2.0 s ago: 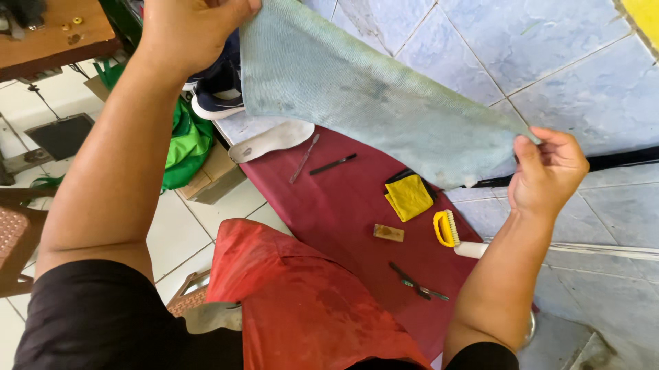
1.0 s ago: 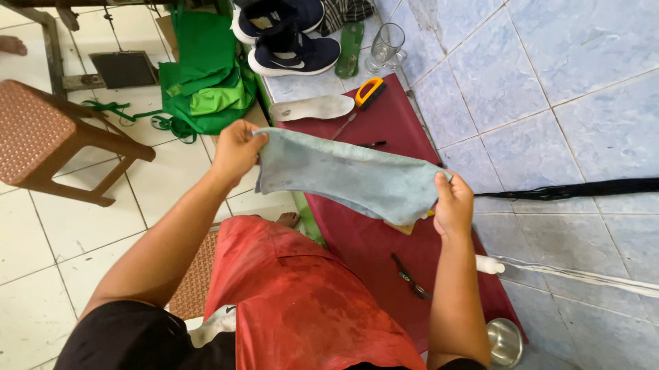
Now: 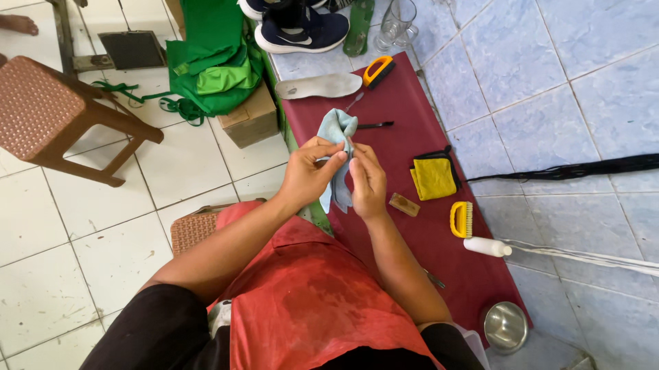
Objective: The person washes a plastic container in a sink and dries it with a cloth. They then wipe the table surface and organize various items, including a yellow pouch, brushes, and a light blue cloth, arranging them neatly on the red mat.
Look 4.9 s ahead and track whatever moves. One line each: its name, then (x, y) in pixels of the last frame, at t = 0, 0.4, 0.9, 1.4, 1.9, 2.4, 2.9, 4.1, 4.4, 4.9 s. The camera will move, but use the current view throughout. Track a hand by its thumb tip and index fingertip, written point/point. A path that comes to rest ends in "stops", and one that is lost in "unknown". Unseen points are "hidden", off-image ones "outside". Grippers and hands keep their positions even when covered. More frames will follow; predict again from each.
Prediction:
light blue cloth: (336, 144) (346, 187) (387, 181) (417, 182) (400, 192) (412, 162) (429, 160) (403, 127) stops
black toothbrush: (374, 125) (374, 125) (374, 125) (374, 125) (374, 125) (377, 125) (379, 125) (403, 113) (397, 119) (350, 140)
left hand: (345, 159)/(346, 150) (328, 167)/(333, 164) (350, 185)/(336, 169) (392, 155)/(396, 131) (403, 172)/(404, 161) (433, 122)/(434, 108) (379, 125)/(378, 124) (416, 109)/(410, 105) (406, 117)/(408, 107) (358, 134)/(358, 130)
right hand: (354, 161)/(343, 151) (368, 184)/(365, 178) (436, 194)/(430, 187) (478, 211)/(469, 204) (419, 212)/(430, 200) (453, 172)/(460, 169) (457, 160)/(467, 160) (419, 133)/(442, 134) (389, 170)/(398, 170) (383, 208)/(386, 206)

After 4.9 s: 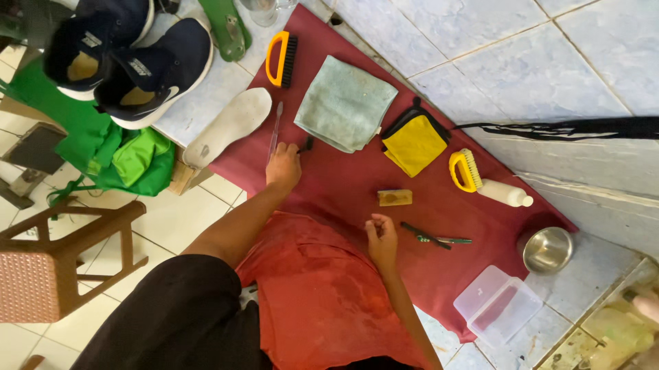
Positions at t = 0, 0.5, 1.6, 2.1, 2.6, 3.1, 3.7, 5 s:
clear purple toothbrush: (276, 129) (276, 129) (274, 130) (275, 137) (275, 137) (279, 130) (270, 141) (265, 147)
white insole: (229, 126) (226, 119) (209, 109) stops
small thin metal tool: hidden hidden (229, 119) (234, 113) (253, 130) stops
left hand: (302, 158)/(299, 153) (237, 151)/(207, 123) (279, 159)/(265, 155) (237, 120)/(226, 118) (254, 144)/(247, 146) (284, 157)/(274, 151) (264, 164)/(261, 162) (294, 161)/(291, 160)
right hand: (371, 225)/(374, 218) (382, 247)/(385, 241) (375, 257)/(379, 251) (381, 265)/(385, 260) (376, 258)/(380, 253) (376, 256)/(378, 251) (378, 258)/(380, 252) (381, 260)/(383, 255)

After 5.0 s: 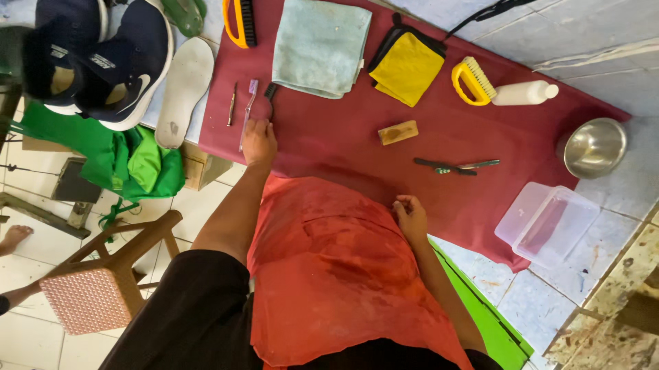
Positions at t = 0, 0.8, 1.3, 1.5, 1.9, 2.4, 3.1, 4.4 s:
thin black brush with brown bristles: (445, 166) (440, 169) (427, 171) (370, 169) (325, 137) (289, 120) (289, 126) (289, 126)
green and white toothbrush: (468, 166) (468, 166) (468, 166) (468, 166) (468, 166) (472, 171) (447, 182) (312, 134)
left hand: (274, 120)/(272, 121) (303, 141)/(301, 135) (372, 172)/(376, 162) (369, 183)/(370, 172) (324, 155)/(322, 150) (298, 138)/(292, 136) (317, 149)/(310, 153) (311, 156)/(306, 153)
right hand: (394, 203)/(396, 197) (458, 180)/(457, 168) (450, 184)/(449, 180) (389, 171)/(384, 167) (342, 157)/(336, 142) (444, 172)/(447, 170) (456, 186)/(460, 183) (377, 172)/(381, 163)

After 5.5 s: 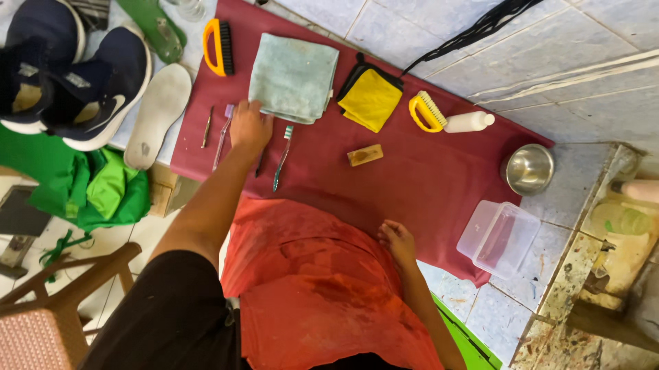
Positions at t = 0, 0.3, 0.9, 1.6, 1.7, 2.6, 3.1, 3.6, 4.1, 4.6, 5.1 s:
wooden block brush with blue bristles: (364, 155) (364, 155) (364, 155) (368, 157) (368, 156) (298, 80) (296, 62) (296, 70) stops
yellow scrub brush with white bristles: (427, 112) (427, 112) (427, 112) (427, 112) (427, 112) (427, 112) (427, 112) (425, 115) (419, 121) (359, 121) (328, 81)
left hand: (275, 118)/(262, 111) (307, 82)/(282, 56) (331, 67)/(296, 27) (378, 180)/(380, 157) (375, 172)/(379, 153) (319, 96)/(295, 83) (305, 64)/(291, 59) (316, 89)/(288, 47) (364, 169)/(359, 146) (360, 138)/(352, 120) (291, 81)/(280, 74)
right hand: (382, 227)/(385, 224) (396, 237)/(399, 236) (392, 263)/(391, 262) (375, 214)/(377, 208) (381, 223)/(383, 218) (383, 232)/(385, 229) (379, 222)/(383, 222) (412, 127)/(420, 116) (424, 133)/(427, 132) (374, 122)/(367, 127) (329, 89)/(332, 82)

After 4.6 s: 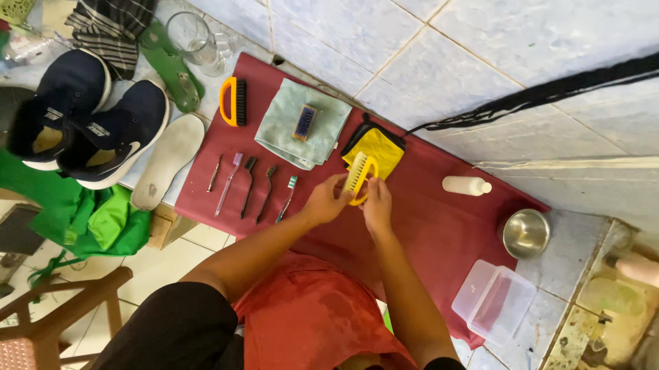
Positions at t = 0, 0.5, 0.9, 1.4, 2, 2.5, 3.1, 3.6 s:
yellow scrub brush with white bristles: (360, 177) (334, 135) stops
orange scrub brush with black bristles: (233, 102) (233, 102) (234, 99) (290, 113) stops
yellow cloth with black trim: (376, 149) (376, 149) (376, 149) (376, 149) (376, 149) (366, 164) (346, 230) (395, 179)
left hand: (360, 197)/(354, 178) (298, 138)/(288, 131) (253, 113)/(230, 94) (304, 126)/(290, 108) (301, 194)/(297, 171) (269, 232)/(267, 216) (346, 241)/(345, 223) (345, 255)/(335, 226)
right hand: (375, 182)/(368, 183) (334, 145)/(338, 137) (329, 141)/(342, 136) (366, 235)/(366, 232) (362, 201)/(380, 188) (338, 187)/(359, 156) (327, 245)/(331, 224) (377, 198)/(386, 178)

